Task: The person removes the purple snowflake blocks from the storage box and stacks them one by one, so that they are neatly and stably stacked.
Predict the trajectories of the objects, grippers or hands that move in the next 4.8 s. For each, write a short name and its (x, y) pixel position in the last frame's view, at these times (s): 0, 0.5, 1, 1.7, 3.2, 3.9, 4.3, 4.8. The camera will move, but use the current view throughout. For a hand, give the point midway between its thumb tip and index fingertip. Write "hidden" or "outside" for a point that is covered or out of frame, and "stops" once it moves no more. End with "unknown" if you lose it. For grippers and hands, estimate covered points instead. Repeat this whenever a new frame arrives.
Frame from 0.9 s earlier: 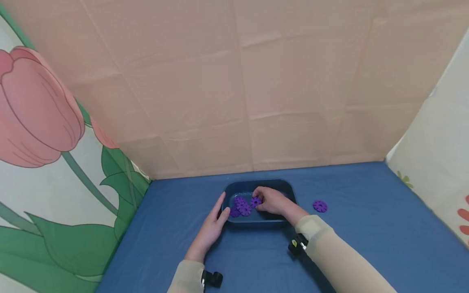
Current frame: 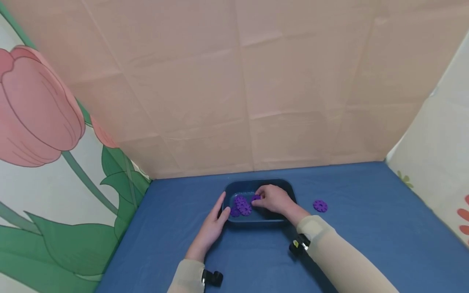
purple snowflake block: (256, 199) (259, 188) (273, 190) (301, 193) (322, 204) stops
right hand: (263, 200) (266, 190) (280, 192) (308, 194) (330, 203) stops

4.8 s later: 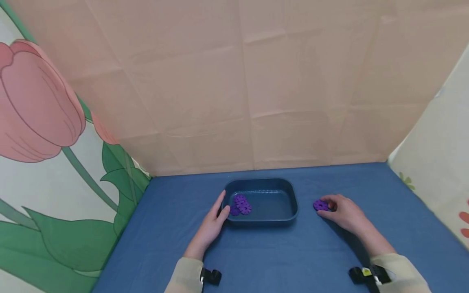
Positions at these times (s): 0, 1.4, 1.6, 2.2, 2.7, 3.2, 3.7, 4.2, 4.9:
right hand: (329, 206) (266, 194) (259, 197) (253, 204) (252, 208) (253, 210) stops

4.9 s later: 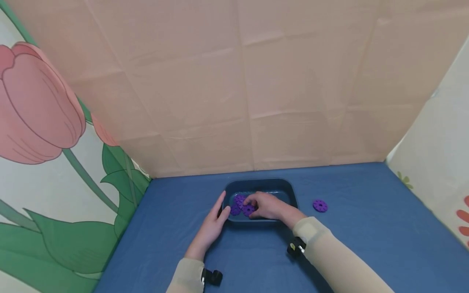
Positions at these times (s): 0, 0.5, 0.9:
purple snowflake block: (248, 210) (248, 208) (250, 197)
right hand: (255, 211) (253, 210) (256, 198)

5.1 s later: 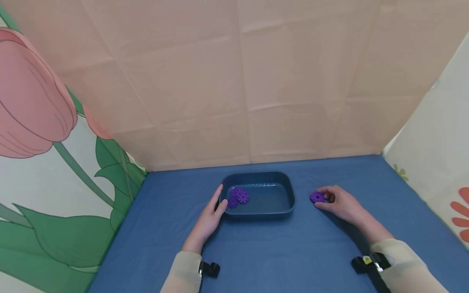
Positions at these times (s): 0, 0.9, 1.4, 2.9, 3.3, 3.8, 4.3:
right hand: (325, 198) (302, 185) (264, 190) (242, 202) stops

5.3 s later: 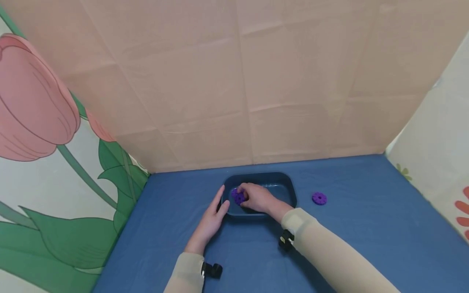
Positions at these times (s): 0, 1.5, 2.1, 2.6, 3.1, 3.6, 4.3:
purple snowflake block: (240, 197) (288, 186) (314, 190) (322, 194) (324, 196) (321, 196) (320, 196)
right hand: (248, 199) (297, 188) (322, 191) (331, 195) (332, 196) (329, 196) (328, 197)

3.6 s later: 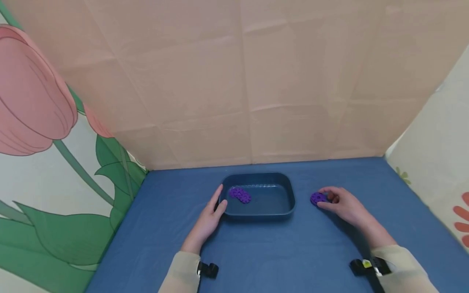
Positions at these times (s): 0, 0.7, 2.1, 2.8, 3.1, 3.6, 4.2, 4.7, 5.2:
right hand: (327, 198) (326, 199) (270, 190) (253, 194) (252, 194) (252, 197) stops

